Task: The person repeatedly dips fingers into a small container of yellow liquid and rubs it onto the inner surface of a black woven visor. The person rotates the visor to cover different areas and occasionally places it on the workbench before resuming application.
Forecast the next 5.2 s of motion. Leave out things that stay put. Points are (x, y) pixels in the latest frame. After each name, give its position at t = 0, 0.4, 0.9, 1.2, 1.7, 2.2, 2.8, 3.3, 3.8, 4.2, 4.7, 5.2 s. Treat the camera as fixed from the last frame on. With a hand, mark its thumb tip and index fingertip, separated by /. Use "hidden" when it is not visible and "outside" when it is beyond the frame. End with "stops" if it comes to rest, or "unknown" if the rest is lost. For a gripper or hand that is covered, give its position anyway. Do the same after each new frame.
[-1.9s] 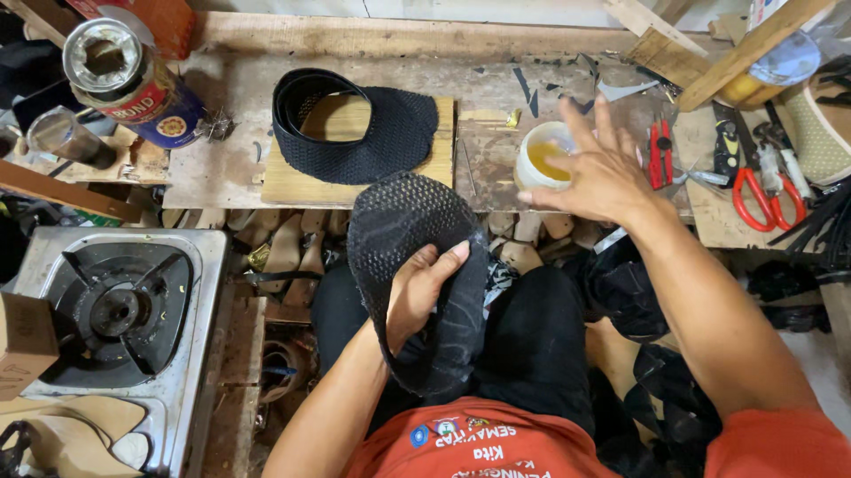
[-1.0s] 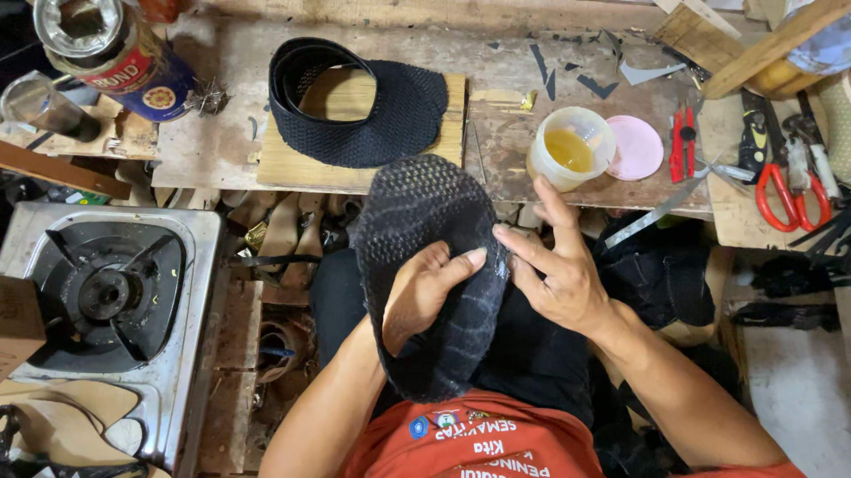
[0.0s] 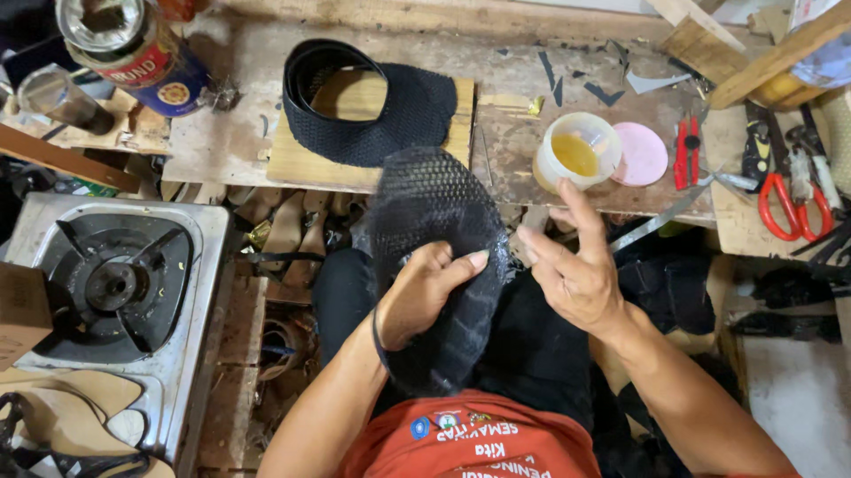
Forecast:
black woven visor-shaped piece: (436, 252) (428, 255) (419, 287) (397, 258) (396, 228) (410, 228) (419, 260) (373, 264) (384, 258) (413, 267) (394, 261) (390, 268)
left hand: (486, 258)/(469, 282) (478, 247)/(454, 270) (479, 260)/(487, 261) (455, 259)/(470, 259) (459, 239)/(473, 237) (465, 237)/(479, 230) (467, 232)/(480, 249) (444, 249)/(454, 248) (456, 239)/(469, 235) (471, 246)/(482, 238) (466, 237)/(478, 232) (461, 236)/(475, 229)
right hand: (529, 251)/(519, 232) (524, 264)/(503, 259) (505, 284)/(511, 224) (562, 201)/(576, 166) (554, 213)/(559, 200) (520, 265)/(497, 251) (500, 282)/(519, 211) (536, 185)/(559, 150) (515, 280)/(501, 250) (528, 263)/(497, 250) (529, 281)/(496, 276) (523, 294)/(494, 288)

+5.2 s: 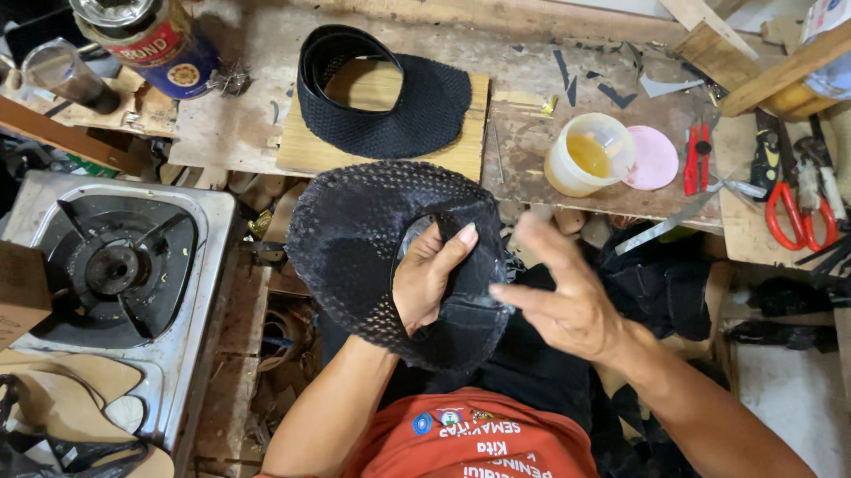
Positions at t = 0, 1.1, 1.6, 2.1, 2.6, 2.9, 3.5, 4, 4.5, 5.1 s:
black woven visor-shaped piece: (396, 262) (416, 277) (420, 290) (400, 289) (452, 255) (631, 317) (678, 459) hidden hidden hidden
black woven visor-shaped piece: (383, 96) (383, 96) (383, 96) (383, 96) (383, 96) (383, 96) (383, 96) (383, 96) (383, 96) (357, 61)
left hand: (470, 232)/(484, 226) (481, 241)/(493, 232) (483, 242)/(499, 232) (469, 232)/(485, 233) (500, 278)/(503, 269) (408, 169)/(408, 157) (408, 153)/(409, 133) (430, 164)/(432, 133) (316, 119)/(310, 83) (307, 5)/outside
right hand: (530, 292)/(502, 286) (536, 290)/(513, 282) (528, 302)/(505, 288) (498, 336)/(526, 257) (551, 316)/(602, 263) (679, 395)/(749, 377) (672, 473)/outside (593, 420)/(621, 404) (613, 346)/(635, 319) (628, 316)/(644, 285)

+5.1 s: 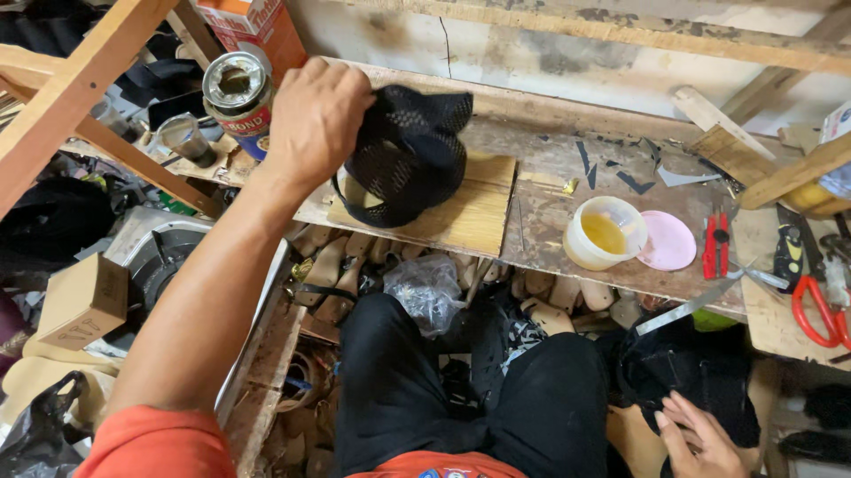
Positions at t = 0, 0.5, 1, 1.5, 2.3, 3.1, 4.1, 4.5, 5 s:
black woven visor-shaped piece: (406, 139) (404, 144) (418, 156) (496, 70) (379, 167) stops
black woven visor-shaped piece: hidden hidden hidden (392, 173) (459, 272) (519, 333) (363, 342) (383, 321) (391, 342)
left hand: (371, 99)/(359, 94) (366, 92)/(364, 89) (429, 171)/(431, 155) (433, 213)/(422, 167) (423, 277)/(432, 212) (519, 302)/(525, 274) (464, 299)/(476, 298) (486, 291)/(499, 296) (493, 298)/(506, 294)
right hand: (651, 400)/(668, 368) (584, 365)/(592, 329) (424, 177)/(422, 83) (475, 87)/(506, 5) (513, 306)/(544, 232) (554, 286)/(568, 229) (593, 246)/(617, 236) (534, 333)/(525, 301) (550, 318)/(520, 308)

